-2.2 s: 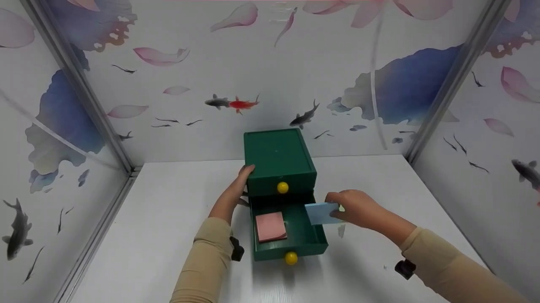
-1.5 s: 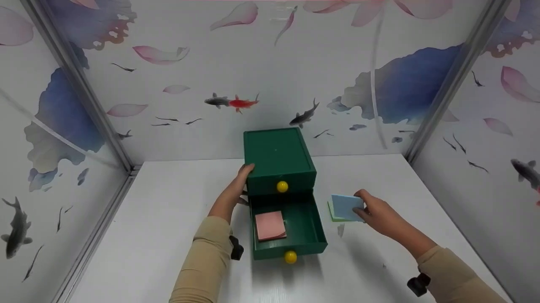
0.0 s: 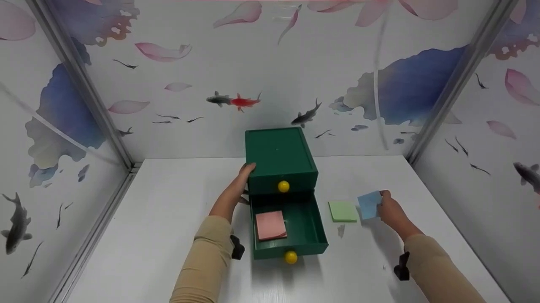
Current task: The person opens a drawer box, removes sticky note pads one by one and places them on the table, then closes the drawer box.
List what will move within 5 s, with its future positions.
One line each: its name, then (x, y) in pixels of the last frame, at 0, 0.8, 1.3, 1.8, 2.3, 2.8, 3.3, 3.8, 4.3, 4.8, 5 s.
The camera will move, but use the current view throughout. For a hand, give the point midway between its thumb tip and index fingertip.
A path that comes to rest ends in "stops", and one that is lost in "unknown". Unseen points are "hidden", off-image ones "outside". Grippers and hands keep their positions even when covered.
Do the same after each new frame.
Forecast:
right hand: (383, 200) (383, 204) (383, 208) (384, 209) (383, 207) (374, 207) (353, 207) (332, 212) (312, 212) (295, 212) (289, 212)

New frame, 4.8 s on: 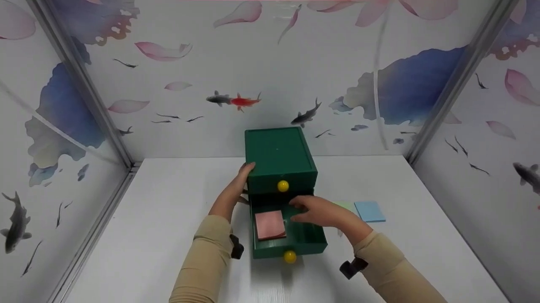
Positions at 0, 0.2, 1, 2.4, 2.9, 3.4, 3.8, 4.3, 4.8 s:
pink sticky note pad: (270, 225) (270, 225) (268, 227) (268, 237) (270, 236) (282, 230) (302, 221) (328, 216) (346, 216)
right hand: (294, 212) (288, 212) (273, 216) (275, 232) (283, 235) (293, 224) (310, 214) (335, 208) (355, 212)

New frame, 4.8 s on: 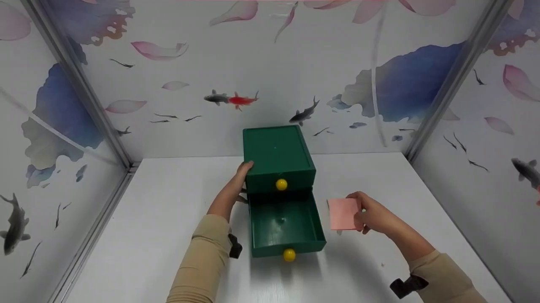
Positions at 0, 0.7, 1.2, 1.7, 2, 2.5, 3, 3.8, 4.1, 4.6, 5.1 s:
pink sticky note pad: (344, 214) (349, 228) (348, 232) (345, 232) stops
green drawer with yellow knob: (288, 229) (288, 229) (288, 229) (288, 229) (288, 229) (288, 229) (288, 229) (288, 229) (288, 229) (287, 226) (284, 218)
right hand: (354, 210) (361, 218) (361, 224) (360, 229) (362, 230) (362, 229) (352, 230) (331, 241) (325, 245) (325, 240) (321, 228)

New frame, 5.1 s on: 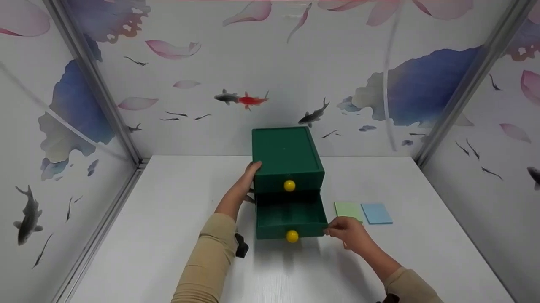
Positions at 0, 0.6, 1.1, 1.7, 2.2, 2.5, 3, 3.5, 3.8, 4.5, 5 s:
green drawer with yellow knob: (291, 220) (290, 212) (289, 207) (288, 202) (288, 201) stops
right hand: (329, 231) (325, 218) (322, 210) (319, 202) (318, 199) (318, 200) (315, 202) (296, 214) (291, 216) stops

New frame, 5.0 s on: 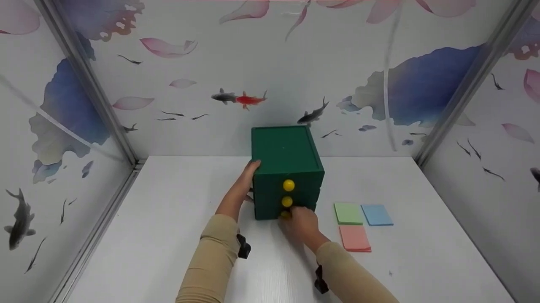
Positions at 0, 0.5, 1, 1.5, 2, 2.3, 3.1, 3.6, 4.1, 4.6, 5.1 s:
green drawer with yellow knob: (285, 214) (286, 217) (286, 220) (287, 224) (288, 228) (288, 230) (289, 235) stops
right hand: (289, 220) (290, 227) (289, 231) (290, 238) (292, 243) (292, 250) (293, 258) (298, 261) (298, 243) (297, 223) (298, 212)

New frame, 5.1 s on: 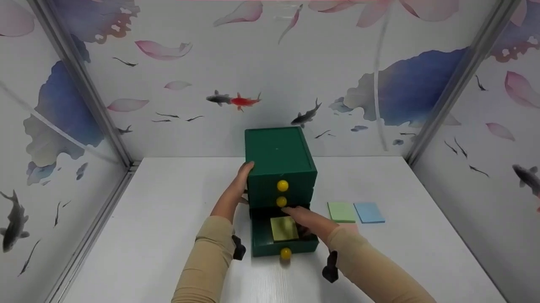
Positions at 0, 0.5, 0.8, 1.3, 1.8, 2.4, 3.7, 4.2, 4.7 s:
yellow sticky note pad: (283, 228) (275, 229) (268, 232) (264, 234) (264, 233) (267, 231) (303, 228) (329, 225) (350, 226)
right hand: (292, 211) (284, 215) (279, 217) (277, 217) (273, 221) (278, 226) (315, 221) (342, 221) (363, 224)

